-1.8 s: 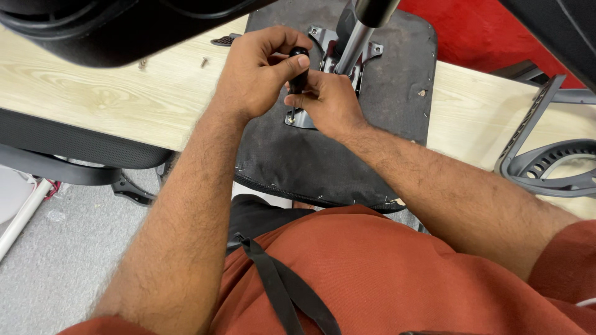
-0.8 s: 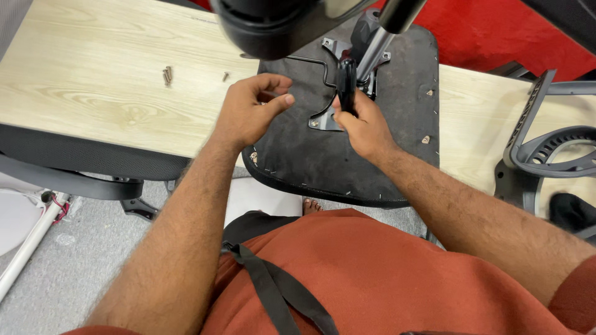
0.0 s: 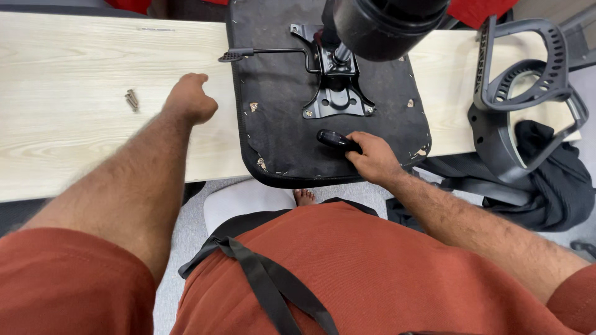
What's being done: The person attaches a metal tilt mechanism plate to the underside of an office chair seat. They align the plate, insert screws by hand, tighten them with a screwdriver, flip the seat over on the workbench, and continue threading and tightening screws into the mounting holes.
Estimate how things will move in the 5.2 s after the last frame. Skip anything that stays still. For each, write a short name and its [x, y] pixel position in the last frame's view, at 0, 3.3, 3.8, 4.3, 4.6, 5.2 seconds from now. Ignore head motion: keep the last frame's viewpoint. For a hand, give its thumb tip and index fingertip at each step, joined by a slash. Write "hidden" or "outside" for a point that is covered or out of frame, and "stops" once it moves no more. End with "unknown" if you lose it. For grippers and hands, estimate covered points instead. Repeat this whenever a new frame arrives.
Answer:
black-handled screwdriver: [346, 144] [362, 107] [419, 79] [417, 81] [395, 130] [387, 122]
black office chair seat with tilt mechanism and wheeled base: [328, 82] [337, 43] [315, 56] [336, 49] [337, 43] [331, 48]
right hand: [350, 153]/[346, 147] [346, 121]/[355, 124] [406, 71]/[405, 81] [401, 74]/[407, 88] [379, 129]/[380, 142] [372, 123]/[372, 134]

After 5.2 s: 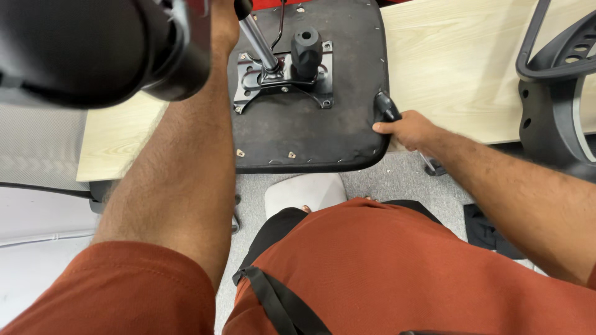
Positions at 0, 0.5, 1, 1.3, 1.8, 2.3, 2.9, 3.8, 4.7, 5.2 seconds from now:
black-handled screwdriver: [398, 123] [387, 134] [407, 107] [406, 132] [430, 54] [441, 79] [436, 109] [464, 119] [539, 73] [373, 128]
black office chair seat with tilt mechanism and wheeled base: [289, 76] [275, 95] [297, 93] [299, 104] [306, 108] [315, 98] [312, 92] [310, 98] [304, 92] [312, 95]
left hand: outside [231, 38]/[212, 34] [338, 187]/[293, 132] [328, 214]/[295, 144] [299, 186]/[274, 199] [286, 173]/[263, 179] [280, 151]/[252, 113] [304, 165]/[299, 121] [307, 161]/[286, 122] [312, 169]/[288, 128]
right hand: [376, 129]/[385, 138] [370, 139]/[371, 146] [380, 110]/[389, 121] [380, 133]/[389, 144] [412, 63]/[426, 56] [424, 92]/[431, 61] [422, 122]/[439, 90] [497, 125]/[474, 100] outside/[538, 43] [371, 142]/[365, 99]

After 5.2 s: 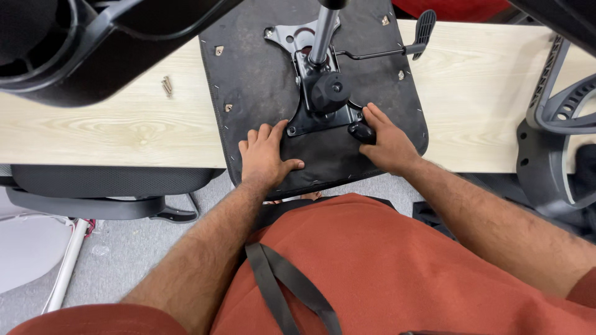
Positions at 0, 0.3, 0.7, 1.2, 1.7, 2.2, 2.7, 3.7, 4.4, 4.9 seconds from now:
black-handled screwdriver: [367, 135] [361, 139] [362, 141] [362, 108] [361, 99] [372, 98] [302, 79] [271, 73] [257, 84] [285, 80]
black office chair seat with tilt mechanism and wheeled base: [315, 91] [312, 88] [313, 89] [308, 92] [307, 92] stops
left hand: [302, 167]/[282, 120] [300, 167]/[282, 122] [300, 169]/[283, 124] [304, 164]/[279, 127] [302, 165]/[280, 129] [301, 164]/[279, 124] [296, 165]/[250, 131] [266, 153]/[254, 167] [265, 149]/[244, 165] [262, 147]/[235, 169]
right hand: [364, 148]/[364, 105] [364, 151]/[360, 108] [361, 155]/[357, 109] [351, 116]/[359, 105] [349, 109]/[357, 109] [353, 112]/[363, 104] [295, 45]/[280, 49] [251, 24]/[250, 41] [218, 53]/[219, 59] [277, 33]/[271, 51]

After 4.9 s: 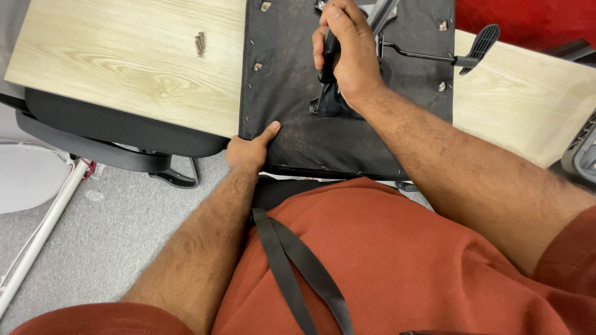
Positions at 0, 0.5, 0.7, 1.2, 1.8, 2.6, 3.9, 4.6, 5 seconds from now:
black-handled screwdriver: [328, 61] [313, 60] [322, 62] [317, 69] [355, 49] [389, 120] [375, 70] [352, 79] [349, 77]
small metal screw: hidden hidden hidden hidden hidden [295, 98] [308, 106] [316, 106] [317, 108]
left hand: [279, 126]/[245, 141] [281, 127]/[249, 142] [281, 129]/[247, 143] [282, 132]/[251, 145] [263, 123]/[223, 118] [297, 102]/[299, 92] [307, 116]/[306, 101] [308, 123]/[312, 105] [311, 127]/[313, 105]
right hand: [334, 10]/[321, 28] [307, 2]/[305, 25] outside/[317, 27] [308, 8]/[310, 39] outside/[375, 3] [425, 69]/[391, 90] [364, 79]/[370, 50] [342, 83]/[356, 60] [354, 80]/[351, 46]

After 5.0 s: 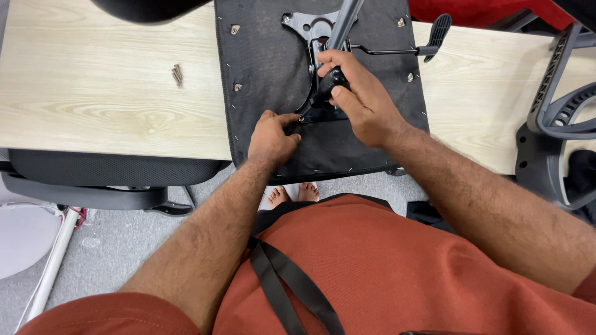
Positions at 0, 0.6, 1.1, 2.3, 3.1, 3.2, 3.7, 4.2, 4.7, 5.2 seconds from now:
black-handled screwdriver: [326, 87] [312, 81] [323, 78] [313, 79] [318, 83] [314, 92] [324, 92] [323, 95] [327, 85] [322, 86]
left hand: [298, 139]/[297, 117] [318, 101]/[312, 76] [324, 103]/[312, 80] [317, 95]/[315, 75] [321, 102]/[316, 78] [317, 103]/[318, 81] [332, 114]/[322, 86] [330, 112]/[327, 76] [329, 99]/[322, 77] [324, 112]/[320, 61]
right hand: [331, 90]/[322, 58] [298, 83]/[313, 63] [303, 89]/[339, 81] [311, 92]/[312, 60] [314, 98]/[315, 62] [320, 95]/[308, 67] [315, 106]/[340, 92] [321, 100]/[318, 82] [318, 97]/[324, 66] [320, 94]/[327, 74]

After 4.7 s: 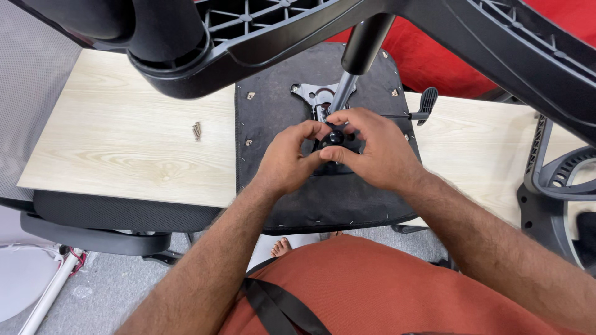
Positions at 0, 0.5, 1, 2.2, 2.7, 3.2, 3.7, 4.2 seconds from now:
left hand: [333, 153]/[326, 133] [328, 164]/[325, 121] [327, 148]/[328, 123] [332, 165]/[327, 120] [331, 150]/[325, 115] [338, 163]/[325, 139] [337, 158]/[330, 127] [329, 151]/[326, 121]
right hand: [323, 152]/[329, 126] [325, 149]/[331, 133] [333, 144]/[322, 118] [321, 148]/[330, 129] [326, 143]/[317, 127] [320, 155]/[347, 145] [324, 149]/[325, 131] [331, 147]/[320, 127]

